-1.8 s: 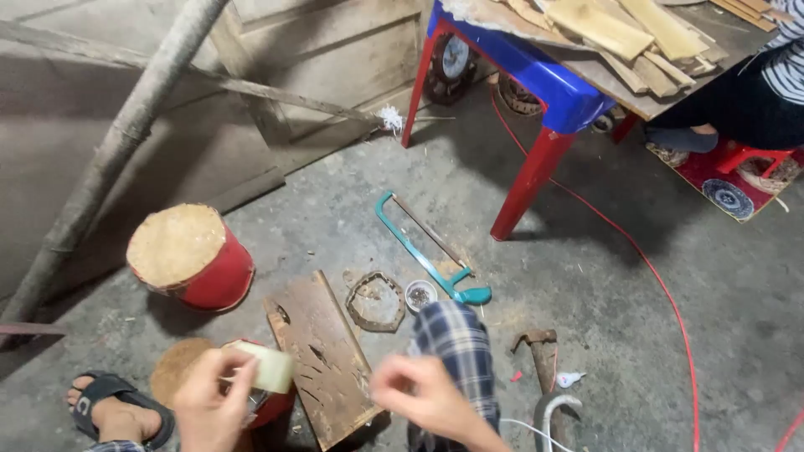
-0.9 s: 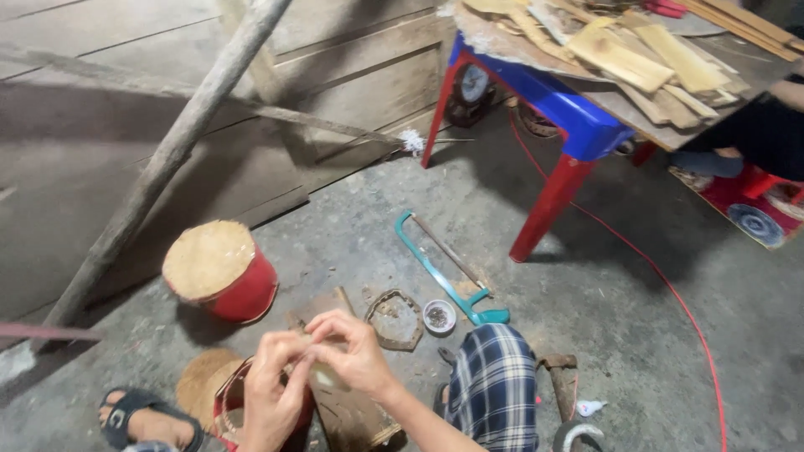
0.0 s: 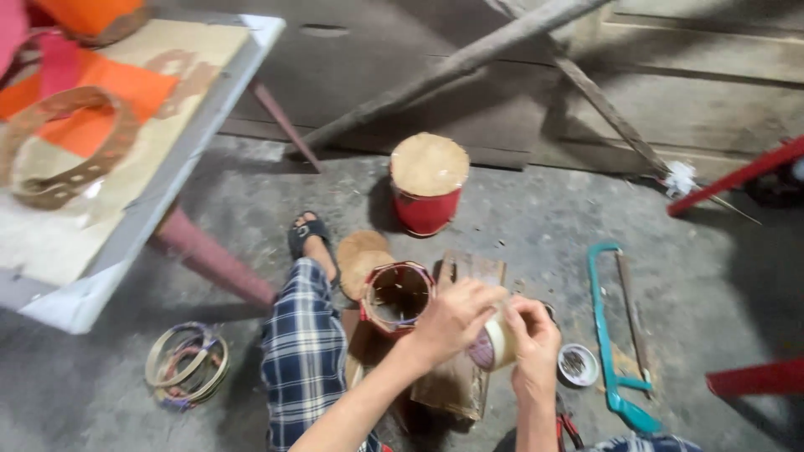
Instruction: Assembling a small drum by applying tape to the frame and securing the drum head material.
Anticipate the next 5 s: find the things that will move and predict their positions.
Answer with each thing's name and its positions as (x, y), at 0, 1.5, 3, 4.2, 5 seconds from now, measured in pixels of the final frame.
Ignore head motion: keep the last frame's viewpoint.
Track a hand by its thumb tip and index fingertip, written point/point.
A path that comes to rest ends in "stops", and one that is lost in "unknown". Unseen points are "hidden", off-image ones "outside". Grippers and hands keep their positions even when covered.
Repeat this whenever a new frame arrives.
roll of clear tape: (492, 339) (497, 347) (481, 329) (456, 308) (444, 308)
left hand: (489, 309)/(500, 293) (485, 330)/(502, 310) (473, 324)/(481, 295) (438, 290)/(441, 273) (428, 287)/(428, 274)
right hand: (509, 315)/(510, 314) (498, 336)/(540, 288) (468, 345)/(489, 301) (595, 361)/(604, 342) (649, 378)/(654, 369)

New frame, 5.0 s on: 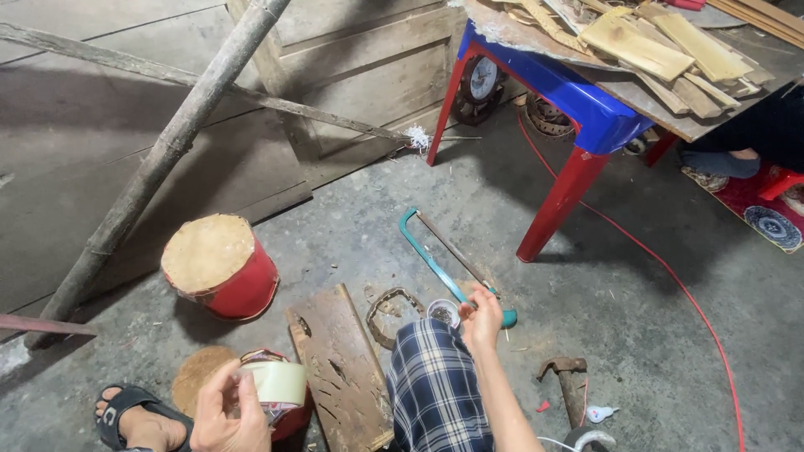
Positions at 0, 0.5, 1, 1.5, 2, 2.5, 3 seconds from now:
right hand: (477, 295)/(477, 286) (474, 298)/(473, 290) (479, 285)/(481, 274) (522, 285)/(522, 278) (572, 298)/(569, 293) (606, 338)/(601, 336) (593, 352)/(587, 349)

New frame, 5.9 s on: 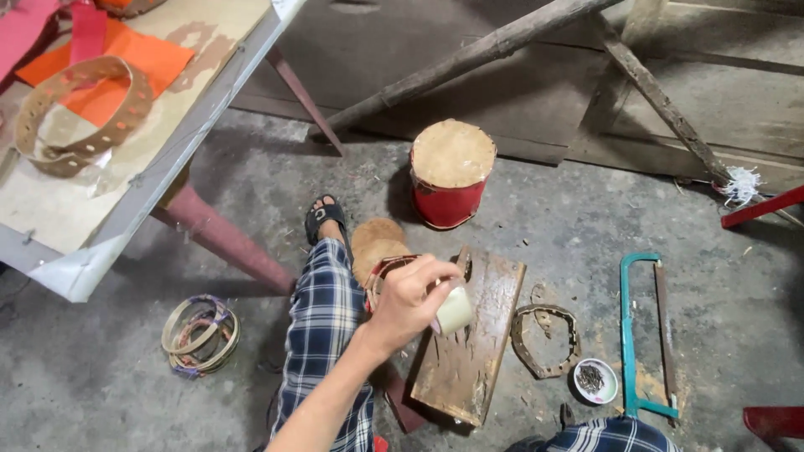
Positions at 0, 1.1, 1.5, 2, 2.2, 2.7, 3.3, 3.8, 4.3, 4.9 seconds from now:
roll of clear tape: (451, 308) outside (379, 438) (413, 397) (421, 393) (399, 401) stops
large scissors with pale handles: hidden (455, 372) (472, 375) (484, 383) (495, 372) (533, 346) (553, 420) (549, 425) stops
strip of clear tape: hidden hidden hidden hidden (413, 326) (393, 336) (375, 335) (381, 329) (390, 330) (421, 340)
left hand: (451, 282)/(460, 276) (400, 353)/(409, 353) (425, 347)/(435, 348) (436, 328)/(440, 324) (413, 311)/(415, 305) (384, 326)/(384, 317) (360, 337)/(368, 320) (356, 327)/(371, 317) (371, 333)/(386, 321) (371, 351)/(356, 322)
right hand: (686, 407)/(712, 409) (447, 404)/(470, 346) (462, 410)/(493, 361) (482, 399)/(508, 383) (490, 380)/(516, 371) (528, 350)/(549, 348) (562, 413)/(569, 426) (399, 334)/(401, 320) (396, 334)/(399, 336) (433, 336)/(439, 336)

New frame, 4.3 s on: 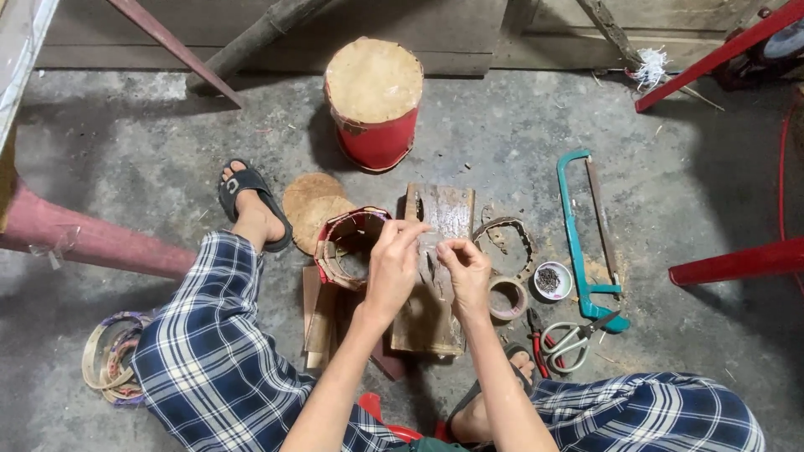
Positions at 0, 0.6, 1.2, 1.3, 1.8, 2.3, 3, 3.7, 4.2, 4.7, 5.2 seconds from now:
open red drum frame: (357, 250) (357, 250) (357, 250) (357, 250) (357, 250) (357, 250) (357, 250) (357, 250) (369, 255) (370, 251) (376, 251)
strip of clear tape: (433, 239) (457, 252) (420, 256) (421, 256) (416, 263) hidden hidden hidden hidden hidden hidden
left hand: (415, 241)/(432, 228) (407, 261)/(393, 231) (404, 263)/(409, 238) (406, 264)/(416, 237) (403, 263)/(412, 255) (405, 267)/(413, 259) (412, 264)/(416, 258) (406, 262)/(413, 241) (410, 266)/(409, 251) (415, 263)/(411, 249) (360, 245)/(332, 223)
right hand: (438, 244)/(441, 246) (471, 249)/(477, 250) (437, 253)/(436, 260) (436, 253)/(435, 258) (436, 259)/(434, 265) (415, 255)/(408, 260) (412, 265)/(413, 272) (409, 273)/(403, 243) (413, 280)/(406, 245) (420, 284)/(418, 249) (400, 295)/(416, 256)

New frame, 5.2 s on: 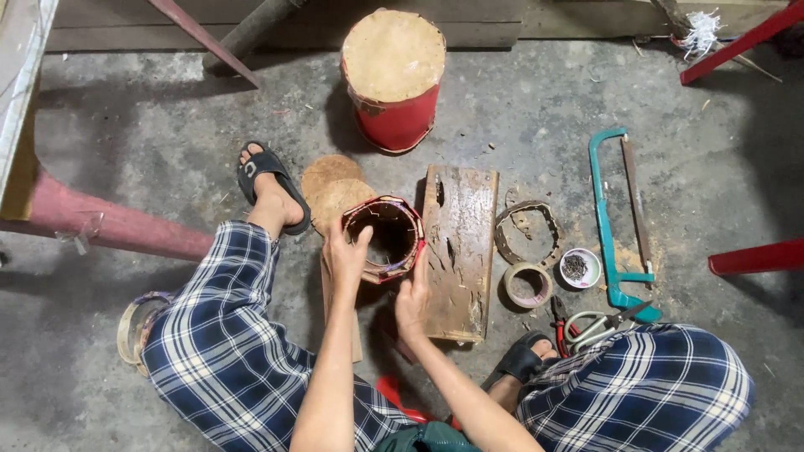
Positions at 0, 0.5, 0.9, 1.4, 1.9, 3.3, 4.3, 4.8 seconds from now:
open red drum frame: (382, 239) (379, 235) (380, 233) (371, 232) (437, 225) (458, 234) (459, 236) (468, 243)
left hand: (368, 231)/(339, 209) (345, 236)/(344, 208) (346, 237)/(342, 208) (342, 244)/(331, 212) (400, 247)/(388, 209) (416, 197)/(429, 191) (400, 213)/(423, 206) (417, 224)/(428, 235)
right hand: (410, 282)/(426, 242) (408, 273)/(425, 239) (404, 274)/(421, 238) (392, 241)/(414, 202) (463, 219)/(482, 191) (503, 200)/(497, 183) (531, 219)/(498, 222) (536, 208)/(508, 219)

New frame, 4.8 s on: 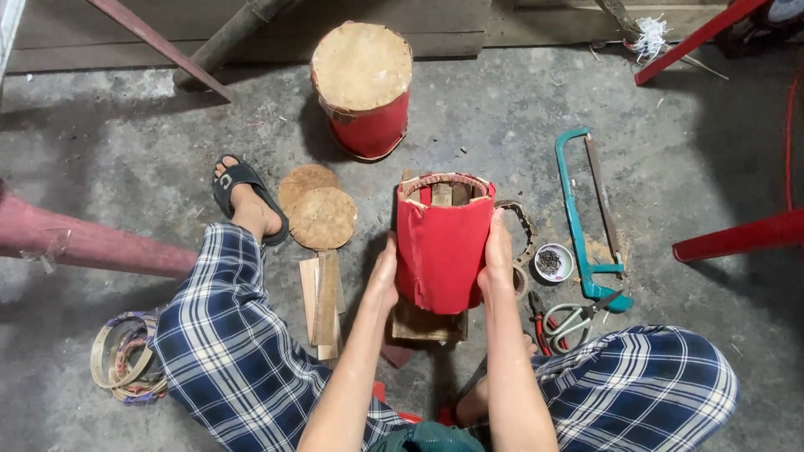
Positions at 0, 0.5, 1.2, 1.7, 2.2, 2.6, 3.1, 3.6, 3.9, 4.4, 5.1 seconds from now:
large scissors with pale handles: (580, 319) (580, 319) (580, 319) (580, 319) (580, 319) (580, 319) (580, 319) (580, 319) (580, 319) (583, 316) (560, 262)
open red drum frame: (442, 245) (431, 229) (436, 246) (443, 246) (441, 257) (444, 256) (449, 256) (441, 250) (445, 261) stops
round tan drum head: (322, 218) (322, 218) (322, 218) (322, 218) (322, 218) (322, 218) (322, 218) (322, 218) (326, 218) (362, 153) (446, 244)
left hand: (391, 228)/(404, 239) (383, 221)/(394, 218) (398, 227)/(409, 205) (377, 238)/(396, 212) (378, 254)/(393, 235) (360, 229)/(385, 206) (355, 226)/(380, 210) (298, 246)/(281, 248) (304, 243)/(295, 238) (313, 188)/(296, 179) (401, 234)/(393, 210)
right hand: (503, 207)/(477, 219) (494, 219)/(473, 198) (486, 221)/(471, 199) (512, 222)/(491, 196) (507, 246)/(480, 223) (510, 254)/(496, 230) (527, 251)/(505, 229) (502, 266)/(491, 260) (547, 288)/(547, 286) (566, 323)/(576, 336) (535, 248)/(547, 257)

